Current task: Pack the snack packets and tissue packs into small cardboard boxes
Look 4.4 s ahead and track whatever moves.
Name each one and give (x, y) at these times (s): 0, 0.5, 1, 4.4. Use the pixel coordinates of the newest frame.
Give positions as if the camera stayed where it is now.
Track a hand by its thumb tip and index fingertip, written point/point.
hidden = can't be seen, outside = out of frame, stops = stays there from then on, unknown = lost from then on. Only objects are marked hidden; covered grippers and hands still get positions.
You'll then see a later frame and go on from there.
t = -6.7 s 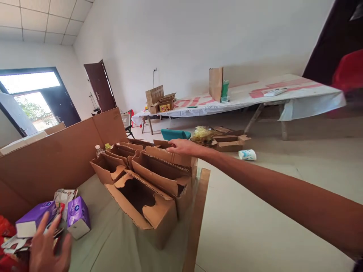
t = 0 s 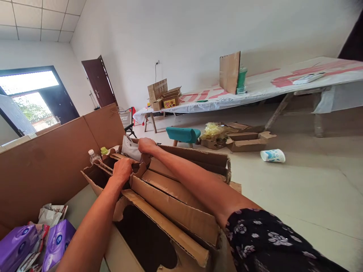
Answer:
right hand: (137, 149)/(139, 145) (135, 158)/(136, 153) (131, 157)/(133, 154) unknown

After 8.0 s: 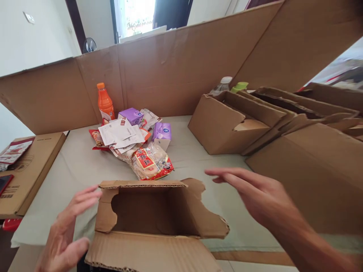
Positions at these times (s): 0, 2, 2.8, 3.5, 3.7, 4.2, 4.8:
small taped cardboard box: (156, 223) (148, 263) (152, 260) (163, 236) (161, 237) (155, 240) (158, 222)
red and clear cracker bag: (150, 161) (142, 221) (134, 222) (151, 216) stops
left hand: (86, 235)/(96, 199) (97, 222)/(107, 215) (95, 219)/(85, 195) (96, 231)/(113, 213) (89, 244)/(108, 219) (117, 259)/(125, 227) (119, 212)/(114, 187)
right hand: (219, 175)/(205, 175) (176, 224)/(159, 216) (155, 217)/(144, 216) (198, 215)/(171, 198) (229, 223)/(193, 210) (208, 221)/(171, 208) (212, 209)/(205, 171)

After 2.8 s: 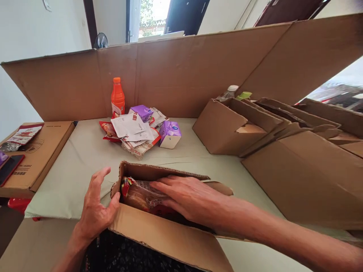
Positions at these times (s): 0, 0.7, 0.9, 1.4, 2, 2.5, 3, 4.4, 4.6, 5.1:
small taped cardboard box: (164, 223) (177, 203) (176, 203) (170, 206) (172, 193) (171, 200) (138, 195) (59, 118) (59, 116) (58, 112)
red and clear cracker bag: (146, 196) (166, 188) (166, 188) (166, 188) (166, 188) hidden hidden hidden hidden hidden
left hand: (114, 190)/(108, 167) (118, 196)/(132, 184) (113, 205)/(128, 188) (135, 220)/(143, 196) (135, 186)/(134, 163) (134, 190)/(146, 186) (122, 246)/(122, 200) (57, 120)/(51, 116) unknown
right hand: (165, 194)/(154, 193) (210, 187)/(184, 176) (233, 196)/(203, 186) (217, 194)/(185, 183) (221, 184)/(220, 152) (208, 244)/(187, 201) (172, 197)/(156, 183) (104, 167)/(100, 167) (103, 166)/(98, 162) (207, 113)/(212, 105)

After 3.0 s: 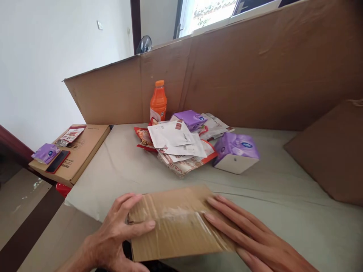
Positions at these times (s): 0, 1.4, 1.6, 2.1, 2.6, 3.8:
small taped cardboard box: (176, 223) (98, 120) (97, 119) (96, 116) stops
small cardboard box with torn flaps: (332, 155) (332, 155) (332, 155) (332, 155) (358, 210) (192, 212)
left hand: outside/(154, 224) (96, 122)/(91, 118) unknown
right hand: (234, 246)/(206, 217) (135, 173)/(130, 172) (134, 172)/(129, 167) (336, 121)/(354, 107) outside (282, 237)/(259, 233)

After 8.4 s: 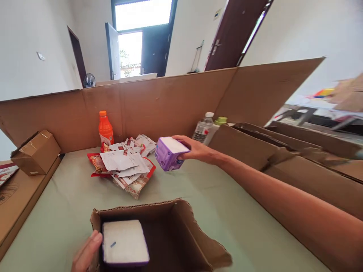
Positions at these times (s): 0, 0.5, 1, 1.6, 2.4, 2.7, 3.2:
small cardboard box with torn flaps: hidden (149, 245) (154, 248) (157, 260) (154, 251) (152, 243) (160, 245)
purple tissue pack: (171, 153) (184, 180) (200, 169) (185, 244) (165, 238) (165, 234) (165, 234)
right hand: (175, 158)/(167, 140) (193, 176)/(188, 163) (212, 169)/(202, 149) (209, 258)/(160, 216) (174, 245)/(152, 225) (177, 217)/(153, 206) (201, 213)/(178, 206)

